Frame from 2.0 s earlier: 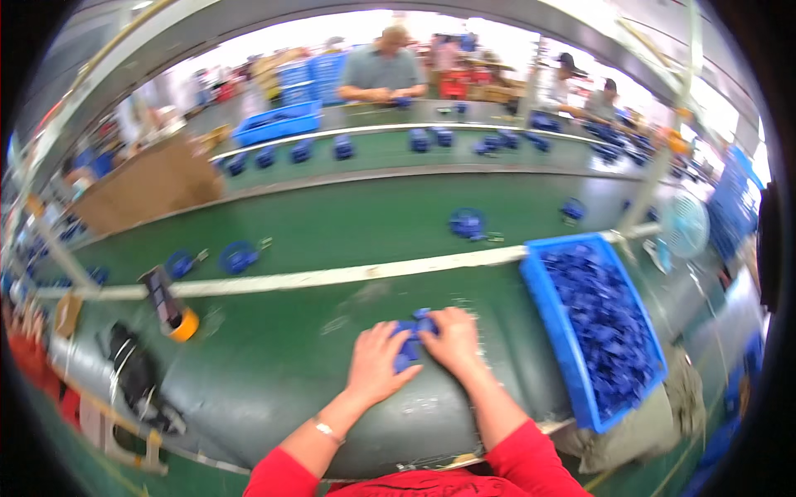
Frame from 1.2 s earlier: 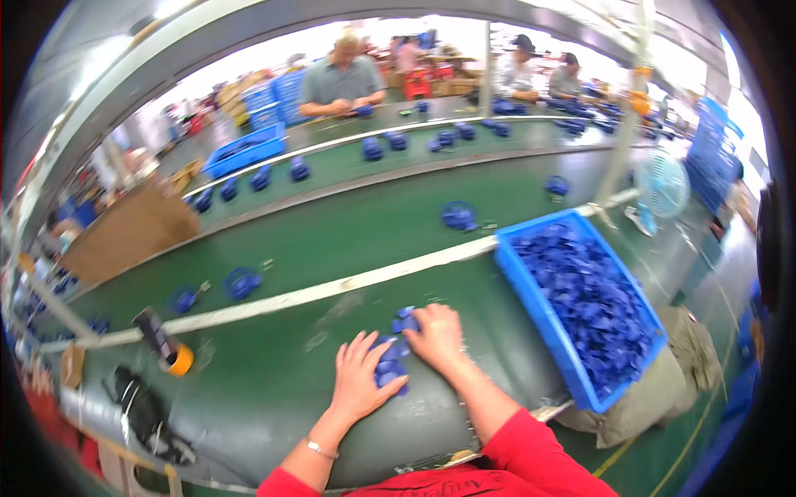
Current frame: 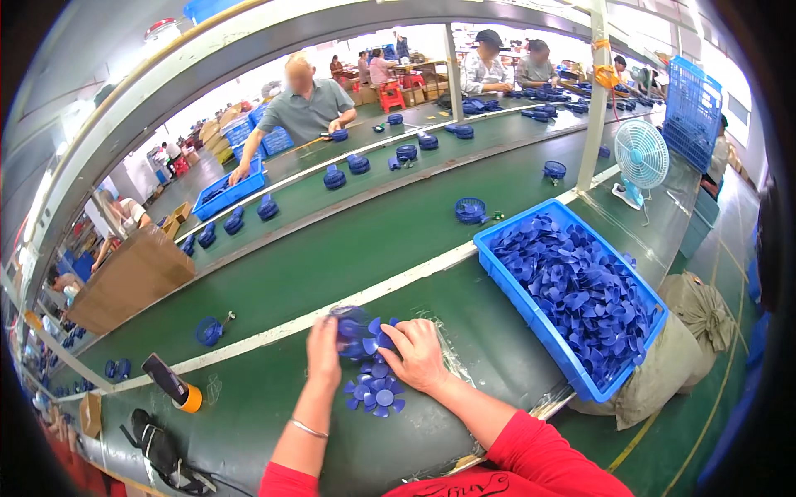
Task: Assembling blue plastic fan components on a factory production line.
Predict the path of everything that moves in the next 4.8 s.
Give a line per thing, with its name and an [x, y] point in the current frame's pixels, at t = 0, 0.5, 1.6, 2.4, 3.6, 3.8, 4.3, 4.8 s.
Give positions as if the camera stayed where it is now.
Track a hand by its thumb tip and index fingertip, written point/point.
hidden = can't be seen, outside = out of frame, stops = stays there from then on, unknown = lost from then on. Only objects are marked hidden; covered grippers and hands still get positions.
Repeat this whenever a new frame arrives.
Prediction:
blue round fan housing: [350, 331] [407, 321] [464, 199] stops
blue round fan housing: [209, 332] [209, 332] [209, 332] [262, 307] [379, 351] [379, 355] [383, 359] [325, 275]
blue fan blade: hidden hidden [394, 358] [376, 381] [361, 356] [360, 358] [365, 360] hidden
left hand: [330, 318]/[340, 317] [387, 339]/[370, 326] [284, 330]/[281, 329] [263, 320]/[259, 326] [356, 353]/[354, 348] [362, 357]/[353, 351] [372, 362]/[362, 350] [327, 327]/[308, 313]
right hand: [384, 350]/[386, 327] [396, 342]/[403, 310] [404, 336]/[402, 322] [379, 389]/[373, 374] [370, 369]/[367, 345] [369, 366]/[376, 331] [370, 369]/[385, 347] [387, 345]/[389, 327]

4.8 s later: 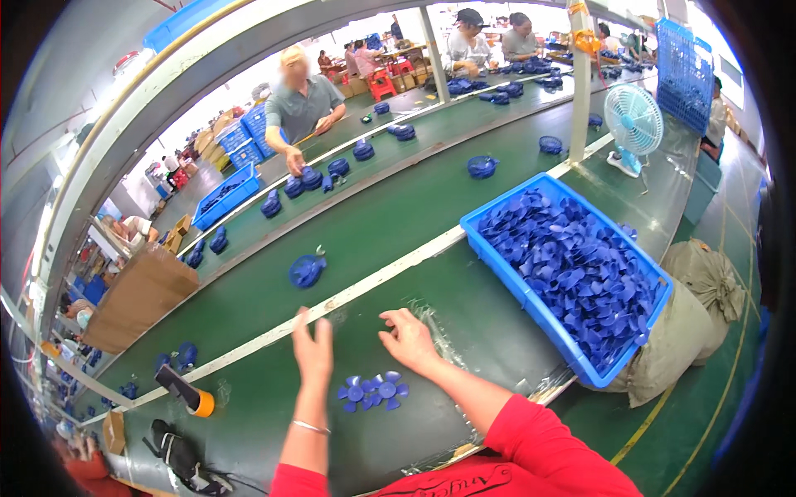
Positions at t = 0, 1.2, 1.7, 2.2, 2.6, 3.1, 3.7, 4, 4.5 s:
blue fan blade: [389, 390] [388, 361] [390, 357] [391, 357] [397, 357] [379, 368] [373, 368] stops
blue fan blade: [356, 394] hidden hidden hidden hidden [356, 375] [352, 377] [352, 378] hidden
left hand: [323, 322]/[305, 310] [369, 358]/[367, 354] [370, 358]/[368, 356] [372, 359]/[370, 357] [378, 356]/[378, 353] [365, 364]/[363, 361] stops
right hand: [382, 335]/[384, 317] [392, 368]/[383, 354] [393, 366]/[385, 351] [396, 366]/[385, 351] [399, 365]/[389, 350] [382, 374]/[378, 360] [378, 374]/[373, 361] stops

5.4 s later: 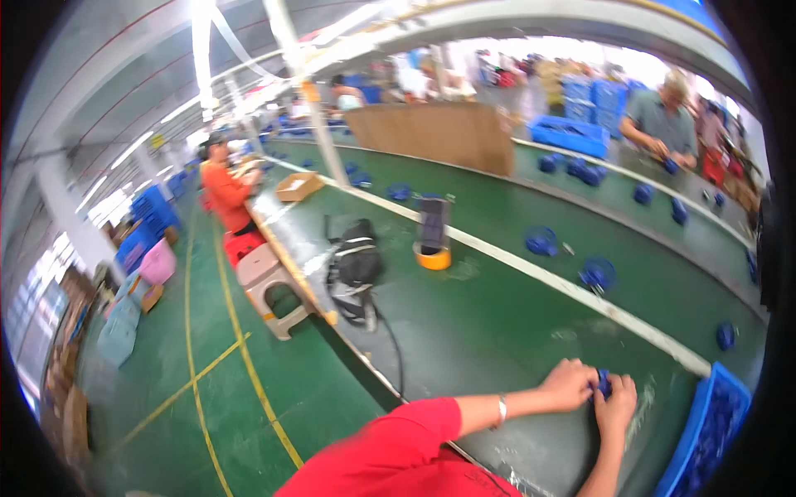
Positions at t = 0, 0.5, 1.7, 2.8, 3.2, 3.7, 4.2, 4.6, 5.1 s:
blue round fan housing: [597, 275] [597, 275] [628, 368] [660, 378] [733, 329] stops
blue round fan housing: [541, 241] [541, 241] [541, 241] [541, 241] [541, 241] [613, 283] [557, 321] [584, 368] [588, 367]
blue fan blade: [604, 383] [581, 378] [606, 363] [605, 366] hidden hidden hidden hidden hidden
blue fan blade: hidden [547, 391] [547, 391] [547, 391] [547, 391] [540, 386] [583, 372] stops
left hand: [587, 389]/[591, 384] [581, 283]/[571, 275] [600, 343]/[601, 342] [608, 368]/[606, 355] [659, 277]/[642, 258] [605, 276]/[601, 275] [551, 296]/[561, 301] [577, 363]/[574, 358] [583, 365]/[580, 356]
right hand: [599, 392]/[610, 380] [577, 388]/[588, 381] [595, 372]/[614, 359] [599, 374]/[618, 374] [613, 375]/[627, 367] [534, 401]/[546, 382] [576, 380]/[593, 370] [577, 381]/[594, 365] [581, 379]/[602, 360]

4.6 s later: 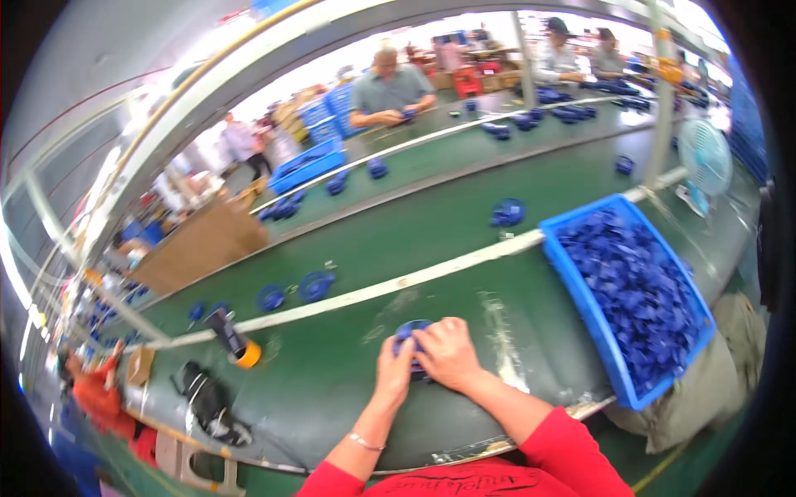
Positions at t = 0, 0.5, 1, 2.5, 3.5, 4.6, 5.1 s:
blue round fan housing: [413, 342] [417, 337] [430, 338] [514, 210] stops
blue fan blade: [414, 345] [417, 340] [429, 337] hidden hidden hidden hidden
bunch of blue fan blades: hidden hidden hidden [634, 292] [640, 284] [430, 351] [436, 363]
left hand: [411, 340]/[409, 336] [417, 337]/[412, 332] [434, 336]/[427, 325] [612, 337]/[608, 279] [635, 304]/[623, 257] [409, 369]/[390, 325] [391, 315]/[386, 295]
right hand: [419, 354]/[418, 333] [421, 349]/[421, 324] [429, 346]/[447, 330] [630, 259]/[641, 256] [639, 252]/[632, 262] [453, 335]/[460, 313] [481, 319]/[484, 292]

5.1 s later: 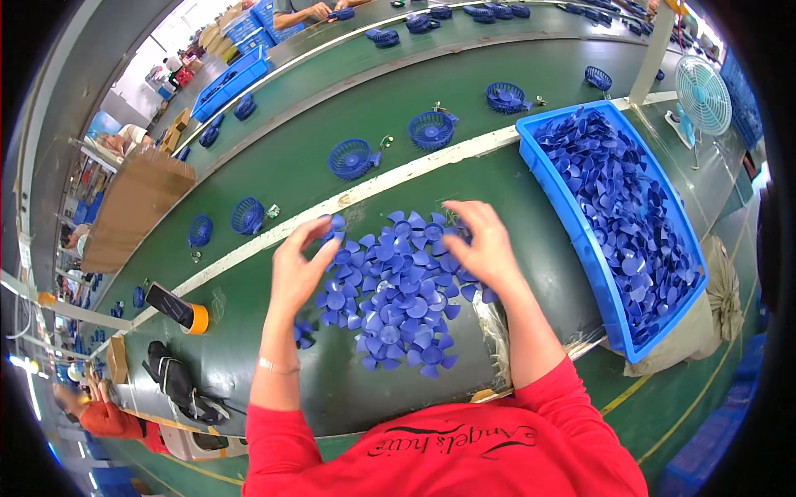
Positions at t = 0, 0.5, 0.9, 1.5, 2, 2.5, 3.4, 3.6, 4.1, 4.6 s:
blue round fan housing: [432, 129] [432, 129] [432, 129] [416, 139] [365, 168] [457, 216] [466, 97] stops
blue round fan housing: [351, 159] [351, 159] [351, 159] [351, 159] [351, 159] [351, 159] [351, 159] [369, 158] [427, 177] [486, 209]
blue fan blade: hidden hidden [463, 221] [459, 217] [455, 213] [440, 216] hidden hidden hidden hidden
blue fan blade: hidden [530, 210] [530, 210] [530, 210] [530, 210] [530, 210] [519, 204] [510, 210] [477, 200] [455, 213]
left hand: [336, 246]/[327, 221] [411, 237]/[404, 227] [428, 168]/[415, 168] [400, 131]/[395, 131] [339, 156]/[345, 166] [438, 220]/[429, 207] [365, 132]/[355, 116] [351, 157]/[349, 144] [396, 158]/[391, 156] [449, 215]/[440, 196]
right hand: [449, 240]/[450, 205] [437, 252]/[445, 230] [473, 227]/[468, 207] [458, 236]/[466, 210] [450, 227]/[463, 202] [442, 237]/[461, 204] [514, 215]/[523, 191] [515, 225]/[517, 214] [468, 215]/[484, 190] [451, 229]/[473, 193]

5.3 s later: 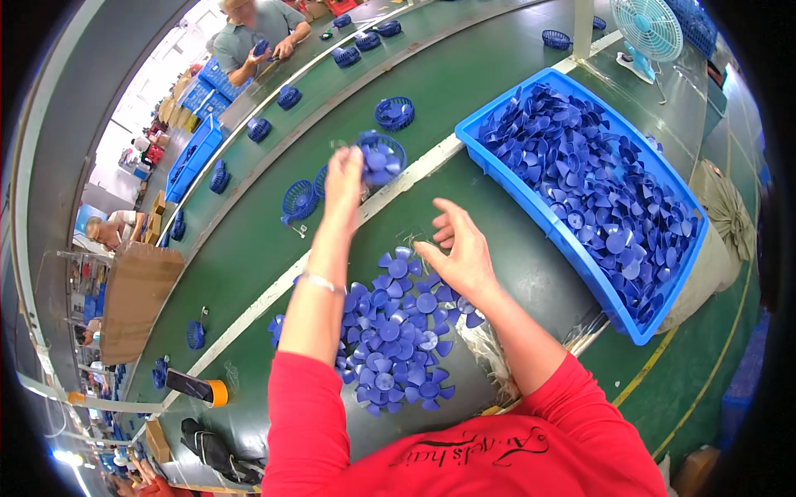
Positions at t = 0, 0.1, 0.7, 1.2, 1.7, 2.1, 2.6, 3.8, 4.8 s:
blue round fan housing: [381, 159] [385, 111] stops
blue round fan housing: [323, 183] [323, 183] [302, 220] [320, 259] [427, 307] [398, 325] [399, 248] [381, 137] [381, 137]
blue round fan housing: [298, 200] [298, 200] [298, 200] [298, 200] [298, 200] [298, 200] [298, 200] [274, 264] [401, 269]
blue fan blade: [398, 267] [398, 267] [408, 262] [394, 258] [384, 271] [392, 269] [405, 234] hidden hidden
blue fan blade: hidden hidden hidden hidden hidden hidden hidden [441, 247] [399, 279]
left hand: [352, 149]/[354, 150] [345, 148]/[333, 146] [279, 225]/[276, 221] [291, 235]/[290, 224] [355, 258]/[370, 248] [398, 272]/[383, 255] [405, 232]/[387, 214] [267, 273]/[280, 268] [376, 272]/[386, 264]
right hand: [420, 244]/[445, 201] [423, 256]/[430, 226] [416, 285]/[410, 262] [399, 273]/[402, 245] [392, 290]/[389, 261] [403, 277]/[416, 230] [409, 260]/[430, 214] [466, 233]/[452, 215] [406, 287]/[399, 263]

